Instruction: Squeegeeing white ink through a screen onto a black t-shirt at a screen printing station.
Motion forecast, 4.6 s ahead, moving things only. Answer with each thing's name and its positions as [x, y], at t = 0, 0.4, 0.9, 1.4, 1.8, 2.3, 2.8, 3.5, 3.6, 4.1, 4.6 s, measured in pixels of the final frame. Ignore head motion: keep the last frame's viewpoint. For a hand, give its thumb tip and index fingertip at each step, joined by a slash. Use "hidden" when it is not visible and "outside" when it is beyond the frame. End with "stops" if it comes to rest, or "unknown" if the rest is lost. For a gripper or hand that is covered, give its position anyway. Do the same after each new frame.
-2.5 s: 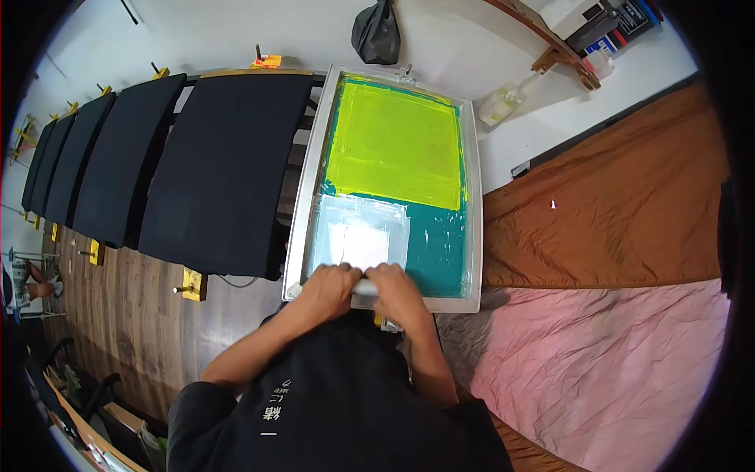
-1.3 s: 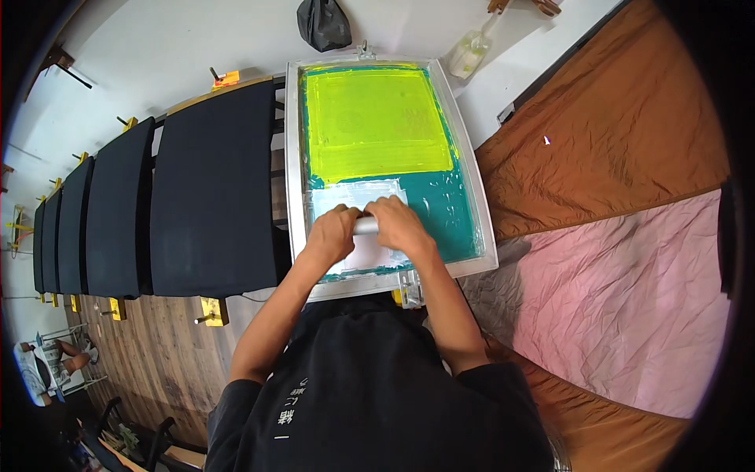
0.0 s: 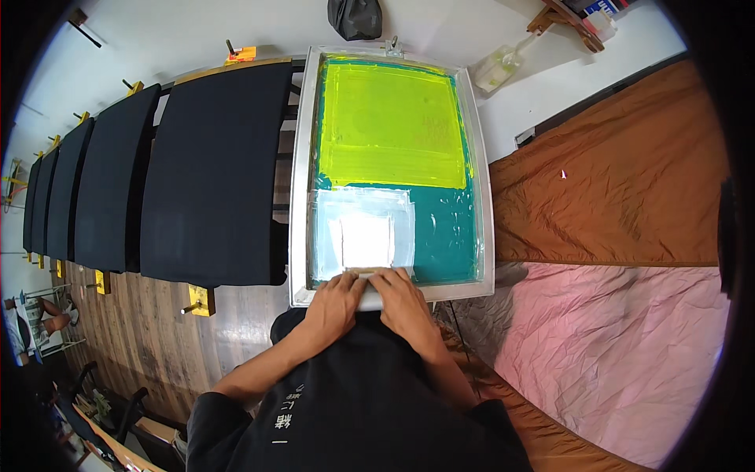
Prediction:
small metal-handled squeegee: [368, 287] [372, 264] [374, 244] [372, 246] [376, 251] [379, 255] [379, 253] [397, 264] [400, 265] [398, 273] [395, 279]
left hand: [347, 300]/[362, 277] [349, 278]/[364, 256] [353, 257]/[365, 230] [352, 259]/[365, 232] [353, 264]/[368, 238] [357, 268]/[372, 243] [356, 267]/[371, 242] [376, 277]/[392, 252] [378, 276]/[395, 253] [379, 285]/[396, 262] [375, 292]/[393, 266]
right hand: [388, 300]/[376, 279] [393, 281]/[379, 255] [392, 260]/[379, 233] [390, 261]/[378, 236] [394, 265]/[380, 240] [397, 271]/[383, 246] [393, 264]/[382, 245] [411, 277]/[402, 255] [414, 277]/[406, 254] [414, 284]/[406, 263] [410, 289]/[401, 269]

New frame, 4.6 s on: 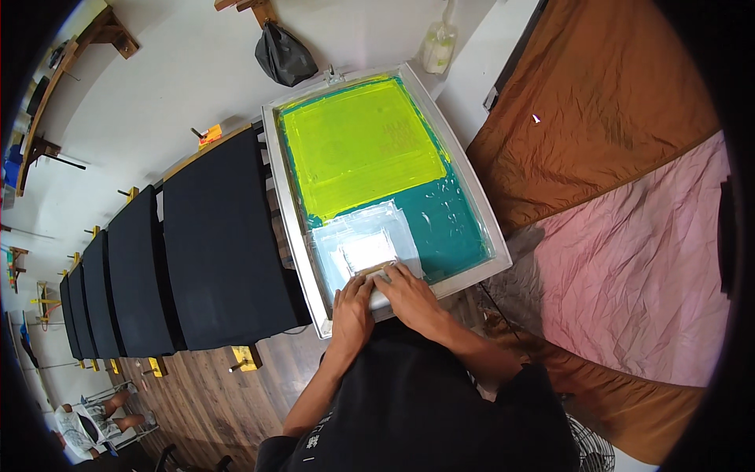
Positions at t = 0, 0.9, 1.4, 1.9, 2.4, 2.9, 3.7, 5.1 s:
small metal-handled squeegee: [376, 288] [381, 296] [365, 305] [359, 311] [348, 272] [356, 288] [360, 300] [362, 294]
right hand: [394, 292]/[380, 277] [401, 301]/[385, 285] [388, 311]/[368, 291] [381, 318]/[360, 299] [369, 273]/[347, 259] [375, 287]/[356, 275] [377, 303]/[356, 288] [380, 291]/[365, 282]

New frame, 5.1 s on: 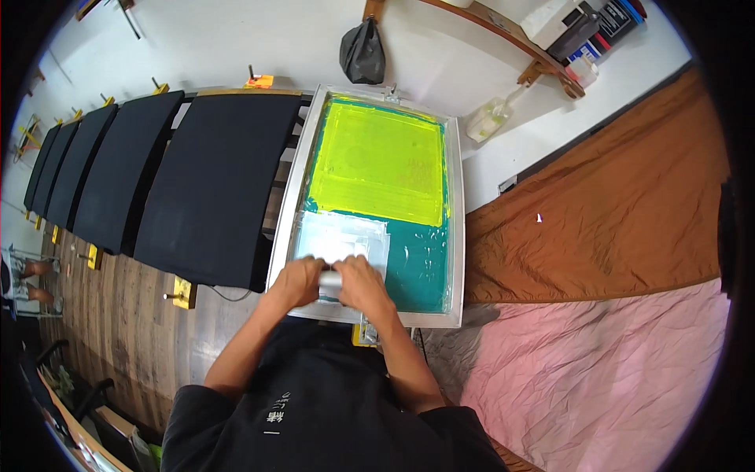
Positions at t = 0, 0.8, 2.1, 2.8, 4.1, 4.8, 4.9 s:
small metal-handled squeegee: [330, 280] [300, 281] [296, 273] [292, 284] [299, 302] [314, 281] [310, 289]
left hand: [313, 280]/[321, 271] [286, 288]/[288, 271] [280, 280]/[286, 264] [279, 285]/[279, 277] [285, 308]/[290, 292] [297, 285]/[300, 273] [292, 294]/[297, 280]
right hand: [347, 284]/[338, 270] [309, 291]/[302, 270] [308, 284]/[295, 260] [301, 292]/[291, 270] [312, 314]/[301, 289] [325, 287]/[315, 270] [321, 295]/[312, 277]

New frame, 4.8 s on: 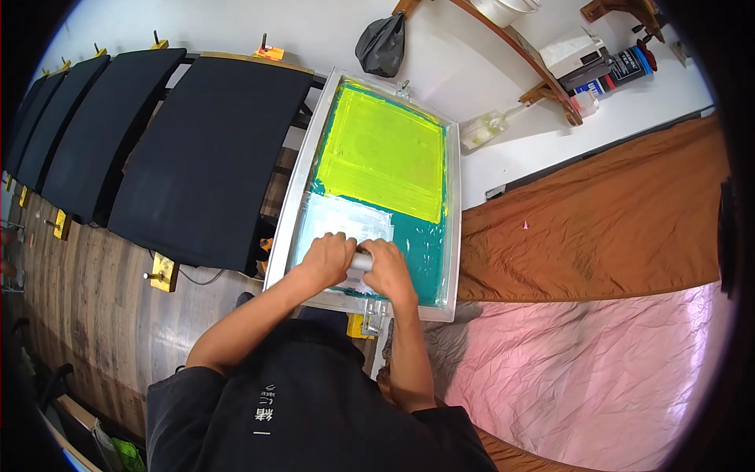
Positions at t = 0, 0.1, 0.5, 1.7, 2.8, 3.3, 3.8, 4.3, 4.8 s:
small metal-handled squeegee: [360, 260] [355, 269] [363, 275] [370, 230] [370, 266] [376, 224] [351, 238] [362, 237] [360, 240]
left hand: [340, 263]/[345, 250] [334, 273]/[341, 258] [340, 281]/[345, 270] [350, 235]/[354, 223] [353, 277]/[352, 263] [358, 231]/[370, 225] [329, 244]/[356, 227] [350, 248]/[359, 227] [335, 241]/[356, 227]
right hand: [371, 267]/[362, 248] [367, 276]/[359, 256] [376, 283]/[365, 268] [383, 241]/[374, 228] [385, 276]/[378, 267] [394, 241]/[390, 231] [363, 251]/[365, 235] [370, 263]/[367, 232] [378, 249]/[368, 229]

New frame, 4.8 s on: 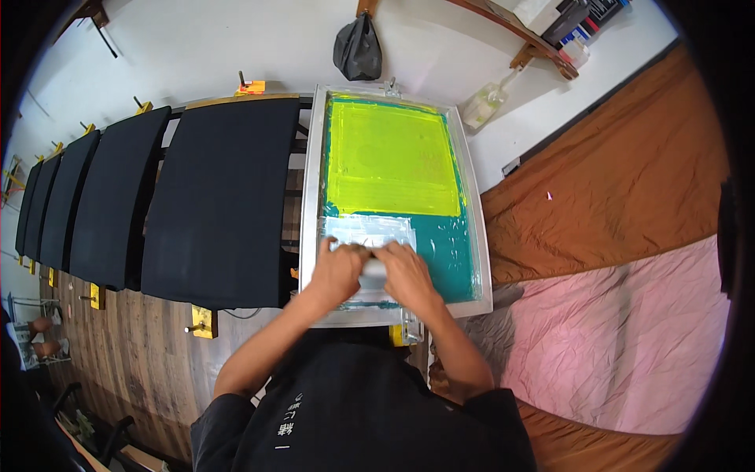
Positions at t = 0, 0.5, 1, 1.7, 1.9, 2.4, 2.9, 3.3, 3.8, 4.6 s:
small metal-handled squeegee: [372, 265] [355, 252] [373, 284] [364, 279] [380, 256] [399, 273] [398, 231] [400, 273] [383, 247] [381, 269]
left hand: [348, 272]/[365, 254] [336, 261]/[346, 247] [356, 292]/[360, 280] [343, 289]/[363, 267] [361, 263]/[368, 249] [379, 277]/[387, 264] [378, 239]/[384, 230] [384, 271]/[388, 267] [358, 258]/[368, 250] [362, 281]/[369, 270]
right hand: [391, 271]/[377, 254] [375, 257]/[363, 246] [395, 284]/[383, 275] [382, 289]/[372, 268] [396, 267]/[381, 248] [414, 287]/[401, 264] [414, 241]/[405, 230] [413, 283]/[409, 273] [401, 260]/[392, 251] [401, 276]/[386, 264]

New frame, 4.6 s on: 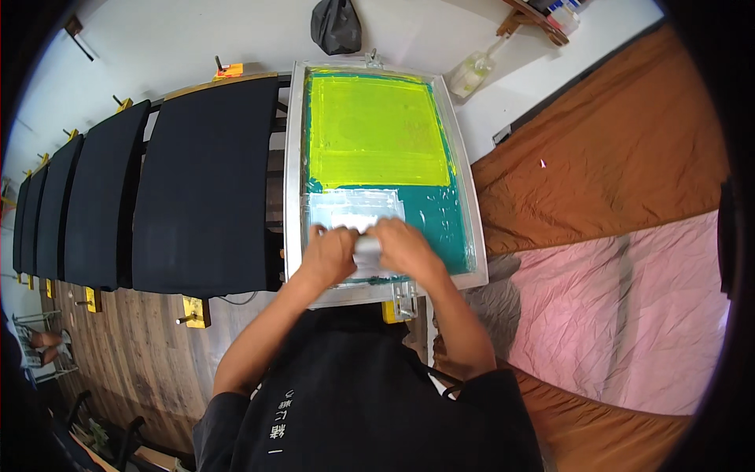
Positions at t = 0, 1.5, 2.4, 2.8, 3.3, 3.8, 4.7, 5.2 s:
small metal-handled squeegee: [366, 244] [358, 218] [371, 204] [376, 250] [375, 239] [375, 220] [371, 206] [371, 207]
left hand: [345, 258]/[352, 245] [335, 232]/[345, 219] [352, 220]/[355, 203] [356, 263]/[366, 243] [351, 247]/[364, 233] [354, 233]/[369, 209] [354, 217]/[367, 195] [352, 218]/[365, 194]
right hand: [387, 251]/[371, 239] [379, 227]/[363, 215] [389, 212]/[377, 204] [396, 254]/[381, 238] [397, 245]/[381, 230] [394, 228]/[382, 208] [391, 217]/[377, 194] [390, 216]/[376, 194]

